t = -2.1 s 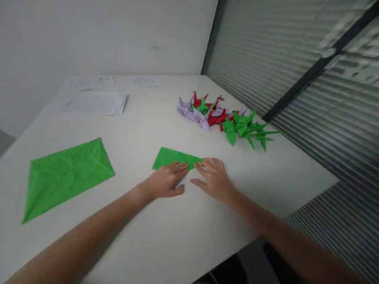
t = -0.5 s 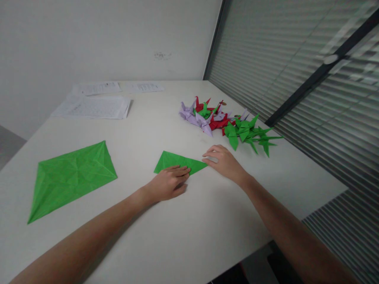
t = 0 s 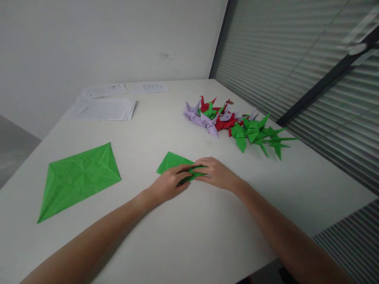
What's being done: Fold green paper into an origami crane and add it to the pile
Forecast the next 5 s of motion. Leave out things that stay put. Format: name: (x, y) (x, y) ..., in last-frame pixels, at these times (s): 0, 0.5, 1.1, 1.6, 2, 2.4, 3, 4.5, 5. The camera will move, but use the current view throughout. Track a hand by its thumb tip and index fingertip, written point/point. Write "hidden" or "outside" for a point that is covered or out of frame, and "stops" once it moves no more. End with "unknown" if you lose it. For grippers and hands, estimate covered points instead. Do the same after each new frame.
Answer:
folded green origami paper: (179, 167) (188, 156) (200, 178) (195, 176) (192, 173) stops
left hand: (190, 181)/(194, 177) (180, 163)/(185, 151) (192, 188)/(193, 178) (192, 190)/(191, 179) (193, 189)/(185, 182) (187, 183)/(191, 180) (188, 183)/(192, 175) (180, 187)/(192, 190) (181, 186)/(196, 189)
right hand: (196, 178)/(192, 173) (214, 156)/(211, 138) (201, 171)/(197, 157) (204, 200)/(192, 184) (203, 205)/(189, 182) (206, 187)/(200, 188) (201, 171)/(198, 173) (199, 165)/(199, 165) (199, 165)/(199, 165)

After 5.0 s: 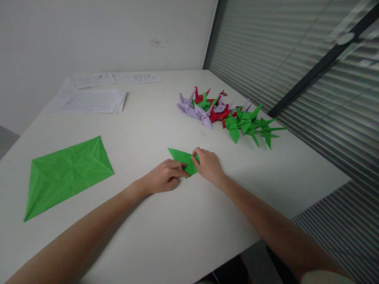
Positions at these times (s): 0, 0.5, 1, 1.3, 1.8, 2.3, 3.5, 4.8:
left hand: (176, 177)/(191, 179) (178, 181)/(189, 183) (183, 185)/(191, 180) (187, 188)/(195, 173) stops
right hand: (194, 157)/(194, 157) (194, 156)/(194, 156) (193, 156)/(194, 156) (194, 156)/(194, 156) (195, 154)/(197, 153) (201, 157)/(205, 156) (210, 177)/(208, 168) (212, 164)/(214, 159)

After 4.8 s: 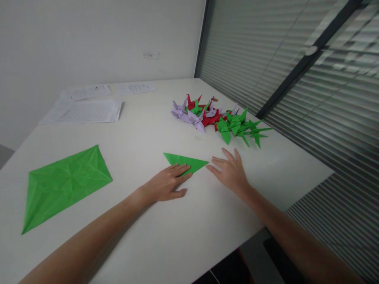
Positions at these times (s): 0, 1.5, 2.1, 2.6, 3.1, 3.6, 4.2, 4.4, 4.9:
folded green origami paper: (186, 163) (184, 167) (181, 156) (176, 169) (177, 172) (182, 169) (183, 171) (183, 172) (190, 167)
left hand: (186, 192)/(192, 175) (183, 186)/(191, 177) (164, 154)/(172, 149) (165, 152)/(173, 151) (166, 154)/(175, 157) (172, 157)/(172, 152) (177, 160)/(176, 155) (178, 160)/(177, 156) (183, 169)/(183, 168)
right hand: (207, 166)/(209, 161) (189, 165)/(187, 162) (187, 161)/(188, 165) (178, 177)/(176, 175) (175, 186)/(174, 172) (191, 159)/(188, 163) (189, 160)/(191, 161) (189, 158)/(190, 164) (196, 151)/(195, 157)

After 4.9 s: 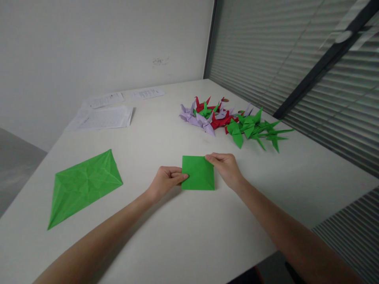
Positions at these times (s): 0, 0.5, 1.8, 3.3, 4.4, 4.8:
folded green origami paper: (198, 173) (193, 179) (189, 170) (184, 164) (187, 163) (189, 170)
left hand: (190, 175)/(191, 174) (188, 170)/(188, 173) (181, 173)/(190, 166) (196, 191)/(183, 170) (189, 187)/(183, 167) (188, 189)/(186, 173)
right hand: (204, 156)/(203, 162) (197, 164)/(198, 170) (202, 169)/(198, 171) (193, 189)/(185, 176) (197, 179)/(192, 165) (194, 181)/(194, 181)

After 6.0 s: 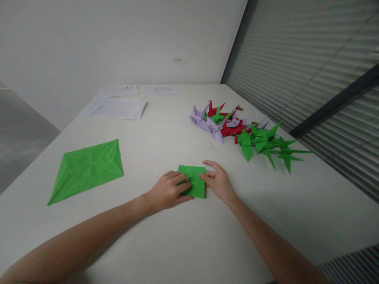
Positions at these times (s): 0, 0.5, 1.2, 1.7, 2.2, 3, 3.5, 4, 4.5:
folded green origami paper: (192, 181) (191, 183) (195, 183) (199, 183) stops
left hand: (194, 199)/(191, 189) (192, 192)/(190, 188) (193, 207)/(196, 194) (182, 209)/(196, 206) (184, 205)/(195, 208) (189, 210)/(199, 207) (190, 211)/(198, 208) (188, 202)/(200, 203) (188, 200)/(198, 200)
right hand: (198, 173)/(200, 165) (203, 199)/(197, 193) (204, 182)/(203, 185) (205, 177)/(204, 180) (206, 175)/(206, 176) (205, 173)/(205, 175) (201, 174)/(206, 177) (201, 176)/(204, 177) (207, 194)/(203, 192)

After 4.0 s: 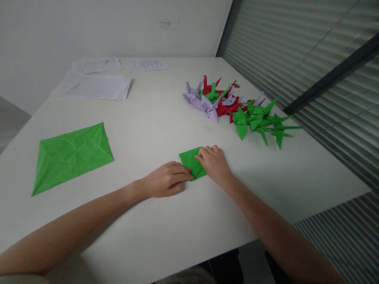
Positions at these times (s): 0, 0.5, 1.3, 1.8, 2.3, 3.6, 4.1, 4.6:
left hand: (183, 182)/(195, 181) (182, 179)/(192, 179) (182, 184)/(192, 181) (179, 180)/(192, 181) (180, 180)/(195, 180) (187, 188)/(196, 181) (187, 190)/(195, 182) (179, 179)/(194, 178)
right hand: (195, 157)/(199, 157) (201, 173)/(198, 171) (193, 174)/(195, 176) (193, 176)/(194, 178) (194, 171)/(197, 175) stops

